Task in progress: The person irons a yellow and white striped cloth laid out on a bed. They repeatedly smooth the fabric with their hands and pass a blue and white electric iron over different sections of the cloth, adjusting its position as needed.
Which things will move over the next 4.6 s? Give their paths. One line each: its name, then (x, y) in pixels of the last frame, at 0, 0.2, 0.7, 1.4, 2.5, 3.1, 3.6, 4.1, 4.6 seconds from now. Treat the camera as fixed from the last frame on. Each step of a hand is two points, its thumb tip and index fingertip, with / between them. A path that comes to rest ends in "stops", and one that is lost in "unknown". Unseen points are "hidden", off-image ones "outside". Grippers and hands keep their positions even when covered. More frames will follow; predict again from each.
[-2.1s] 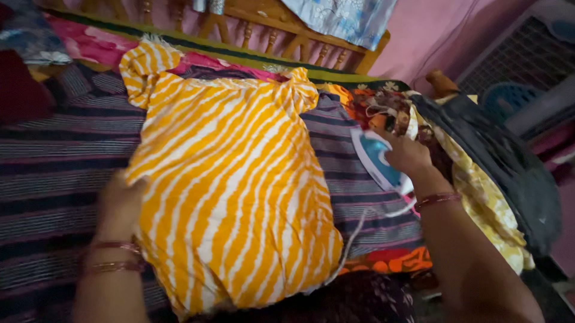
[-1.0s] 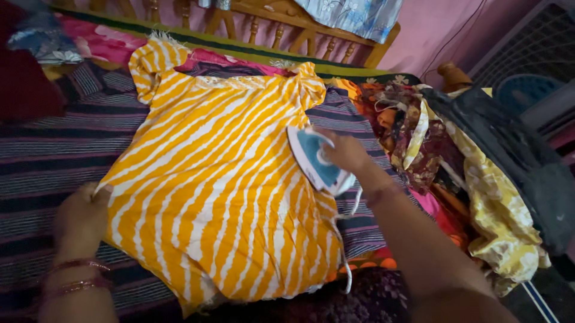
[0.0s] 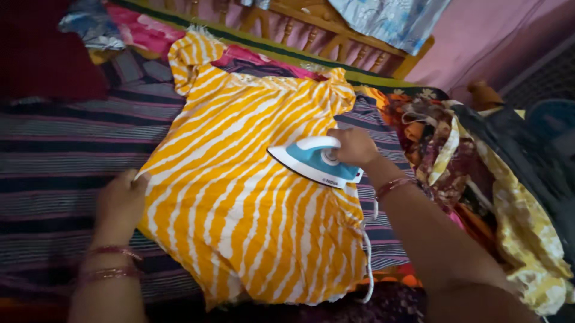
yellow and white striped dress: (256, 175) (245, 181) (248, 187) (259, 180) (270, 166) (271, 161) (240, 200) (248, 165) (262, 177)
blue and white electric iron: (316, 163) (295, 151) (267, 162) (330, 170) (192, 211) (192, 207) (188, 159) (228, 214) (399, 173)
left hand: (146, 174)/(141, 175) (144, 175)/(139, 180) (143, 173)/(137, 177) (142, 176)/(135, 181) (109, 212)/(95, 187) (86, 200)/(75, 182) (143, 200)/(128, 177) (130, 198)/(122, 176) (159, 172)/(136, 170)
right hand: (329, 153)/(326, 139) (309, 142)/(309, 126) (281, 153)/(276, 136) (341, 163)/(342, 149) (208, 193)/(200, 177) (212, 190)/(204, 172) (208, 143)/(206, 128) (248, 200)/(244, 181) (411, 173)/(414, 162)

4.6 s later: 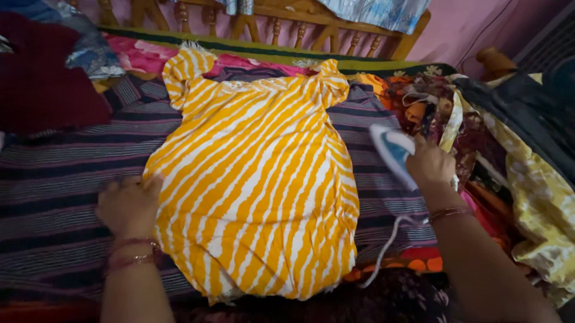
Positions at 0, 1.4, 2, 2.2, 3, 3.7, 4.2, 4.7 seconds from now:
yellow and white striped dress: (256, 175) (245, 136) (253, 134) (253, 132) (255, 146) (258, 143) (259, 144) (258, 150)
left hand: (158, 180)/(138, 180) (180, 85)/(161, 64) (206, 185)/(192, 188) (185, 178)/(183, 172) (185, 210)/(174, 211) (170, 211)/(167, 201) (201, 219)/(188, 214) (189, 232)/(179, 212)
right hand: (413, 154)/(416, 141) (322, 72)/(323, 79) (311, 159)/(313, 153) (326, 158)/(328, 150) (354, 182)/(358, 180) (365, 179)/(364, 178) (342, 199)/(348, 195) (383, 181)/(378, 175)

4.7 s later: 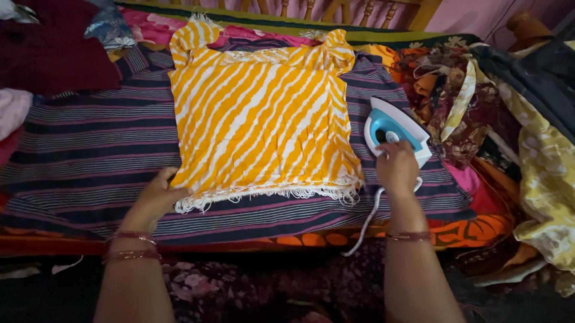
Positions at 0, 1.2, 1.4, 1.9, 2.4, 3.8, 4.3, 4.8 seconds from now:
blue and white electric iron: (395, 133) (326, 151) (364, 148) (358, 144) (362, 142) (281, 167) (249, 176) (247, 179)
left hand: (192, 191)/(185, 174) (174, 177)/(168, 150) (176, 181)/(170, 154) (176, 186)/(187, 163) (176, 182)/(183, 159) (167, 186)/(169, 155) (167, 182)/(176, 166) (164, 186)/(169, 164)
right hand: (384, 154)/(379, 149) (341, 139)/(335, 117) (372, 134)/(372, 112) (368, 125)/(366, 109) (371, 136)/(370, 105) (301, 155)/(300, 138) (267, 161)/(262, 146) (263, 170)/(257, 152)

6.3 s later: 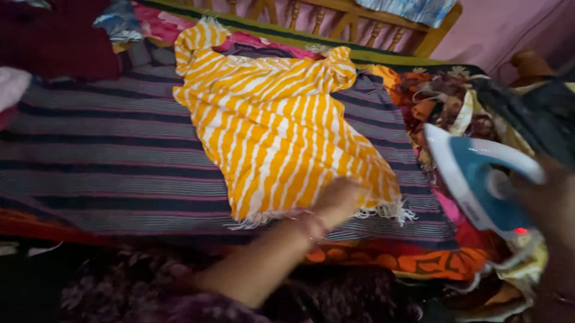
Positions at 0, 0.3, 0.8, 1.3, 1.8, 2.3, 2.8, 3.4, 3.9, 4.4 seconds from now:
yellow and white striped dress: (279, 130) (272, 123) (256, 118) (257, 131) (254, 117) (251, 120) (252, 116) (261, 124) (242, 128) (247, 131)
blue and white electric iron: hidden (330, 186) (253, 157) (250, 199) (262, 162) (257, 166) (240, 158) (244, 199) (297, 188) (279, 199)
left hand: (353, 197)/(361, 196) (210, 164)/(213, 171) (246, 208)/(236, 208) (200, 201)/(199, 205) (212, 139)/(203, 141) (200, 131)/(195, 126) (191, 125)/(192, 121) (186, 127)/(188, 122) (225, 202)/(213, 204) (218, 221)/(212, 220)

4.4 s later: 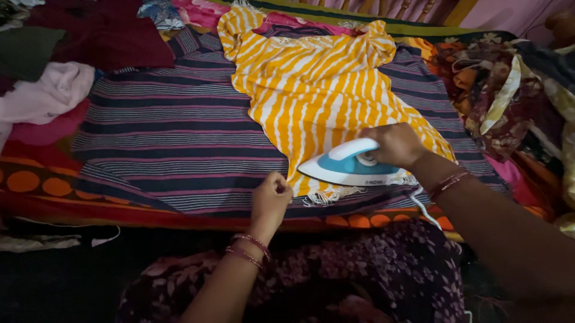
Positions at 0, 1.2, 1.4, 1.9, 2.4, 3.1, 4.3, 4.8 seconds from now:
yellow and white striped dress: (319, 99) (328, 92) (328, 89) (331, 94) (321, 96) stops
blue and white electric iron: (349, 164) (407, 138) (445, 133) (479, 113) (397, 82) (415, 59) (444, 56) (463, 57)
left hand: (291, 188)/(285, 187) (329, 195)/(331, 173) (326, 186)/(329, 166) (339, 200)/(344, 189) (314, 162)/(317, 137) (292, 122)/(289, 104) (281, 122)/(287, 106) (277, 121)/(283, 104)
right hand: (369, 153)/(361, 143) (396, 139)/(400, 121) (434, 140)/(443, 121) (473, 127)/(488, 115) (366, 118)/(385, 108) (402, 107)/(412, 99) (433, 89)/(454, 82) (442, 83)/(460, 80)

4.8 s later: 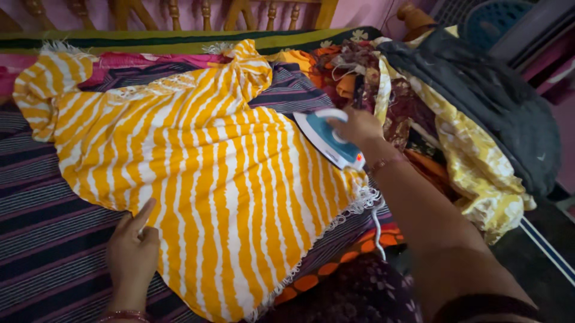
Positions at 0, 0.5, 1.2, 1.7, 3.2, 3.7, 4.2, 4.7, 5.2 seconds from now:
yellow and white striped dress: (207, 166) (203, 168) (167, 189) (173, 186) (335, 297) (209, 149) (162, 182) (164, 167) (175, 173)
blue and white electric iron: (330, 138) (381, 238) (319, 165) (275, 265) stops
left hand: (149, 230)/(150, 203) (127, 226)/(124, 196) (193, 245)/(181, 221) (271, 249)/(274, 235) outside (91, 257)/(106, 237) (46, 280)/outside (52, 281)/(42, 254) (48, 260)/(56, 234)
right hand: (326, 122)/(342, 112) (366, 165)/(378, 149) (317, 144)/(327, 133) (297, 189)/(305, 167) outside/(261, 3) outside (247, 224)/(266, 227) (284, 210)/(285, 193) (292, 167)/(277, 160)

